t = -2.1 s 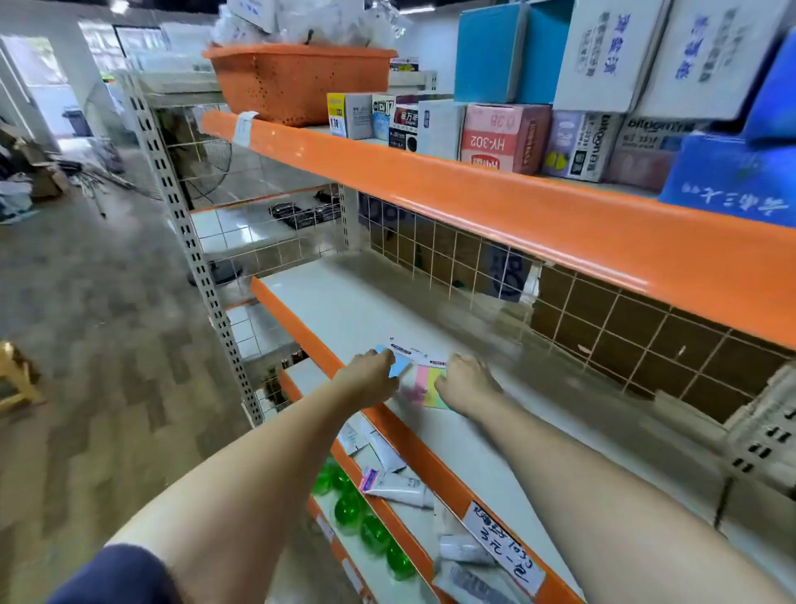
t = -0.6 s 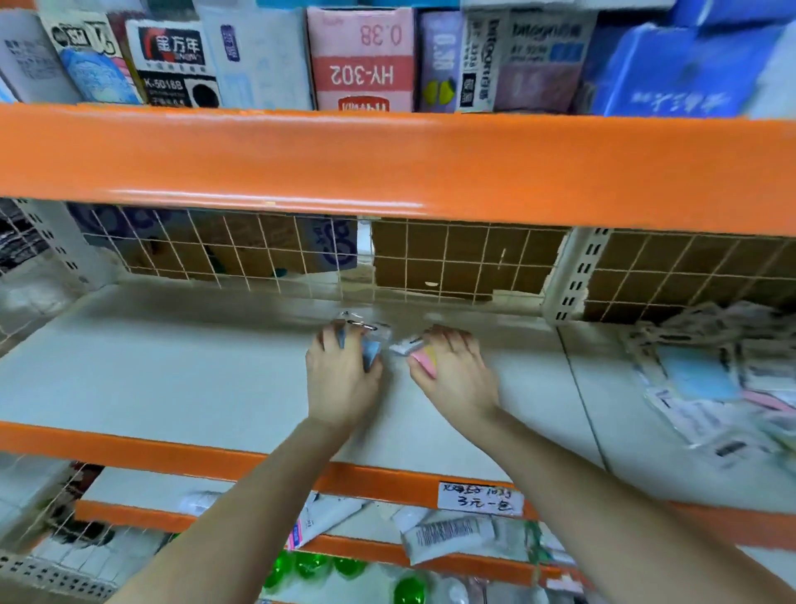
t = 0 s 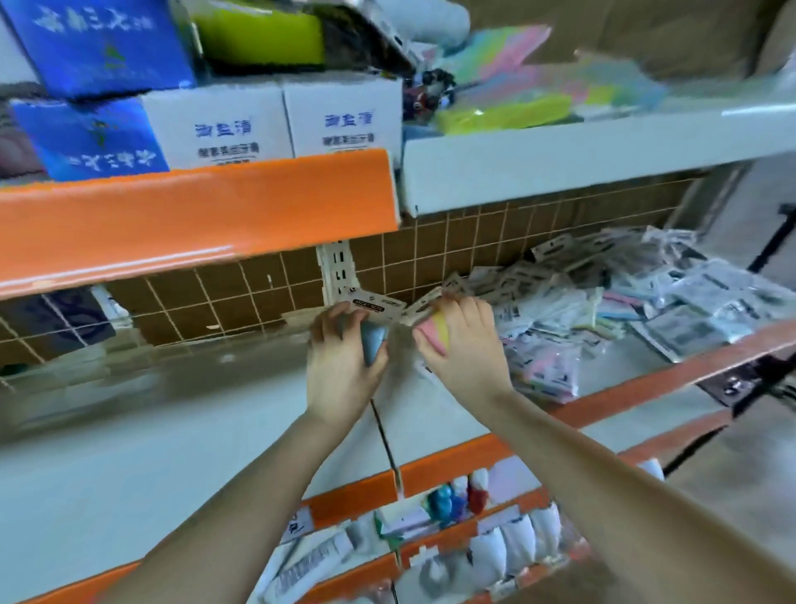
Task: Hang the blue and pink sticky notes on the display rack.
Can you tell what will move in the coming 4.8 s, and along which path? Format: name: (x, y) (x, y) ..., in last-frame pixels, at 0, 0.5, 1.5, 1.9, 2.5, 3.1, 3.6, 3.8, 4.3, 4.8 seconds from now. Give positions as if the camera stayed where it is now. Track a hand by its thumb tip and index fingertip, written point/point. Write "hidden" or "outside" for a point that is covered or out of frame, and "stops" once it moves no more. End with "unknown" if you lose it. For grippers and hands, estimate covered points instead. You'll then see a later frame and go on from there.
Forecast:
blue sticky note pack: (372, 330) (584, 299) outside outside outside outside outside outside outside outside
pink rainbow-striped sticky note pack: (432, 325) (653, 310) outside outside outside outside outside outside outside outside
left hand: (381, 346)/(362, 321) (597, 315)/(574, 291) outside outside outside outside outside outside outside outside
right hand: (421, 328)/(438, 315) (644, 316)/(664, 298) outside outside outside outside outside outside outside outside

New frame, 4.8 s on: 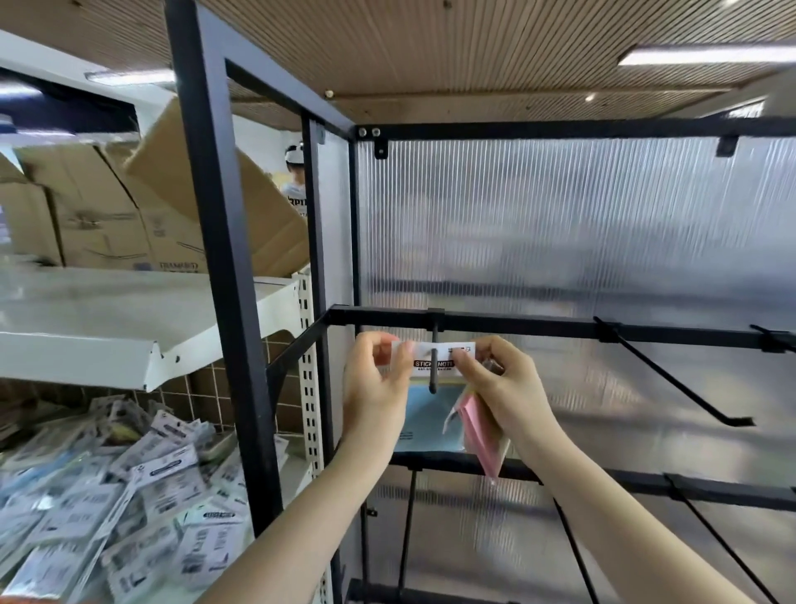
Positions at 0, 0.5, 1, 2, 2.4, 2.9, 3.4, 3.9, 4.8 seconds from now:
blue sticky note pack: (432, 401) (433, 366) stops
pink rainbow-striped sticky note pack: (483, 431) (478, 415) (514, 459) outside (764, 483) (669, 418) (614, 378) (616, 384) (616, 384)
left hand: (411, 339)/(401, 341) (411, 340)/(401, 344) (433, 392)/(433, 423) (730, 428)/(736, 417) (695, 402)/(697, 398) (639, 391)/(605, 372) (590, 376)/(585, 387) (562, 431)/(562, 436) (350, 581)/(352, 580)
right hand: (451, 350)/(459, 360) (459, 344)/(464, 354) (495, 386)/(498, 402) (776, 436)/(766, 453) (768, 417)/(732, 433) (669, 397)/(674, 380) (627, 398)/(628, 394) (641, 452)/(637, 457) (405, 552)/(394, 547)

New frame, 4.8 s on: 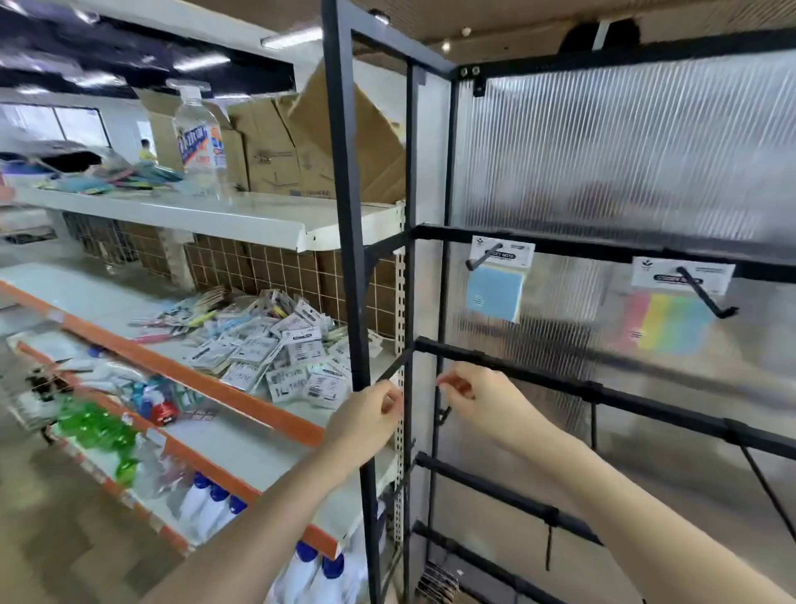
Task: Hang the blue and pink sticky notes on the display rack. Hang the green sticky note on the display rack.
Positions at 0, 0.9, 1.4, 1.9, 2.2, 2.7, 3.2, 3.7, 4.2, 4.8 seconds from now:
green sticky note packs: hidden (274, 338) (281, 336) (284, 337) (275, 331) (269, 323) (267, 334) (278, 377) (375, 505) (649, 566)
left hand: (402, 397)/(405, 400) (229, 384)/(237, 384) (248, 367)/(258, 348) (257, 361)/(253, 351) (248, 343)/(248, 343) (227, 308)/(230, 311) (253, 312)/(260, 315) (287, 343)/(281, 344) (390, 438)/(391, 441) (718, 504)/(734, 502)
right hand: (439, 384)/(433, 383) (279, 383)/(282, 386) (294, 363)/(308, 347) (295, 365)/(305, 349) (293, 350)/(304, 343) (308, 330)/(302, 321) (295, 330)/(293, 331) (320, 369)/(313, 370) (420, 465)/(438, 500) (711, 520)/(766, 535)

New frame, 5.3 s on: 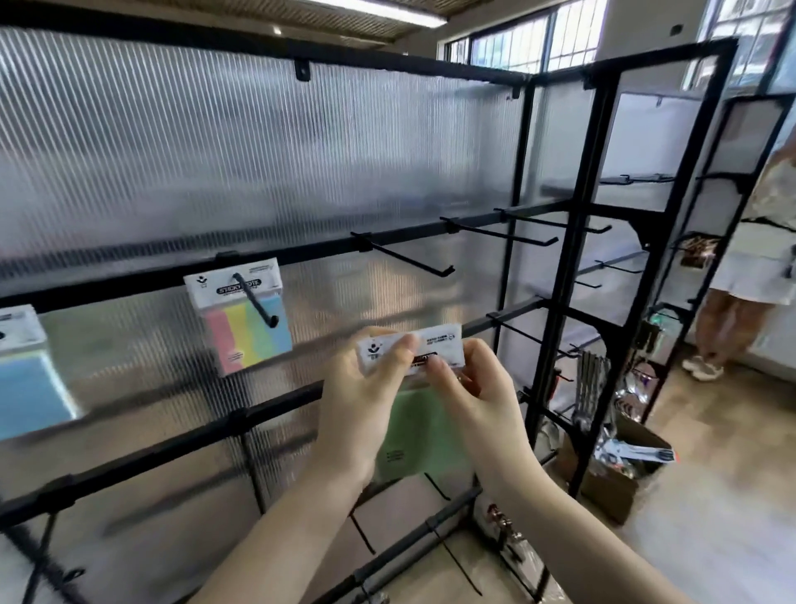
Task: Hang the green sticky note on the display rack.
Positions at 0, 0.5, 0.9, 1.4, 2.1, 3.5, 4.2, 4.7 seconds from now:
green sticky note packs: (418, 408) (462, 347) (465, 322) (421, 299) (378, 285) hidden hidden hidden
left hand: (419, 333)/(424, 341) (456, 273)/(468, 289) (450, 258)/(459, 271) (402, 260)/(393, 269) (359, 291)/(357, 305) unknown
right hand: (427, 357)/(432, 369) (471, 292)/(459, 297) (461, 275)/(457, 283) (418, 263)/(415, 267) (380, 309)/(378, 312) unknown

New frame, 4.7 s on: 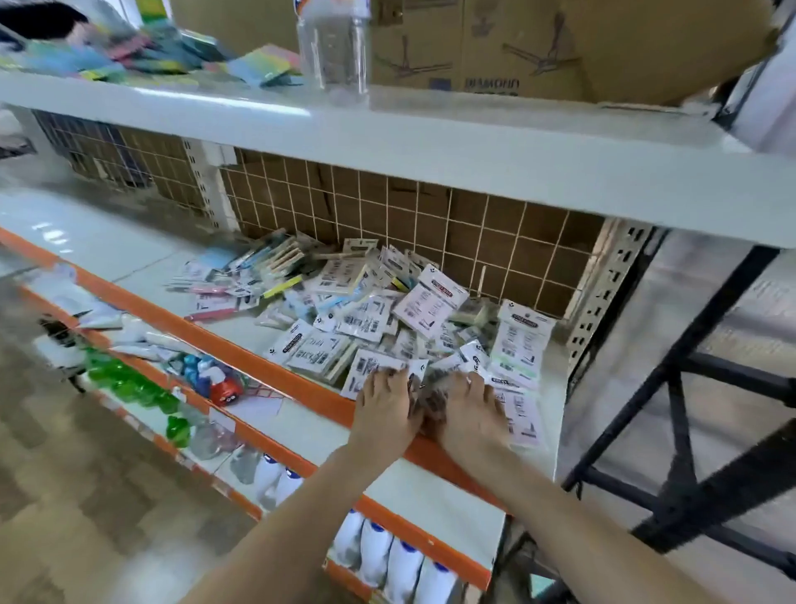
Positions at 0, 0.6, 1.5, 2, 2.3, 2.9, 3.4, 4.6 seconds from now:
green sticky note packs: (434, 386) (435, 378) (462, 350) (524, 393) (582, 491) outside hidden hidden
left hand: (420, 400)/(403, 364) (383, 405)/(384, 388) (398, 327)/(403, 322) (465, 350)/(489, 349) (550, 422)/(562, 428) outside unknown
right hand: (445, 417)/(454, 378) (443, 396)/(455, 373) (493, 344)/(497, 340) (561, 387)/(569, 388) (625, 472)/(629, 476) outside unknown

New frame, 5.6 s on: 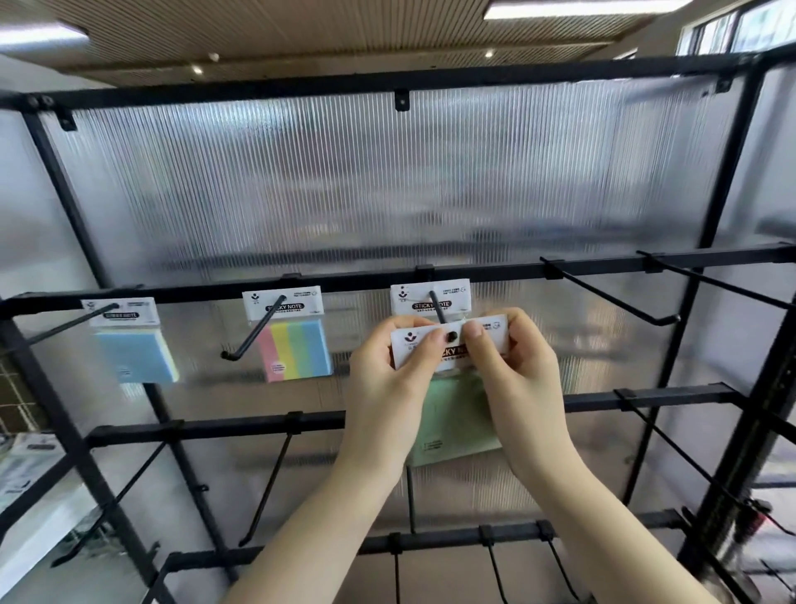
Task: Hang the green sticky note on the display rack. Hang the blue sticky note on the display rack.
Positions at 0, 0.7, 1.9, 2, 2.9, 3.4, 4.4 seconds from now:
green sticky note packs: (453, 396) (435, 330) (436, 334) (436, 334) hidden hidden hidden
left hand: (446, 329)/(445, 327) (414, 312)/(395, 310) (256, 466)/(260, 451) (210, 481)/(221, 466) outside outside outside
right hand: (467, 325)/(470, 349) (448, 316)/(468, 298) (319, 434)/(310, 437) (277, 451)/(267, 453) outside outside outside

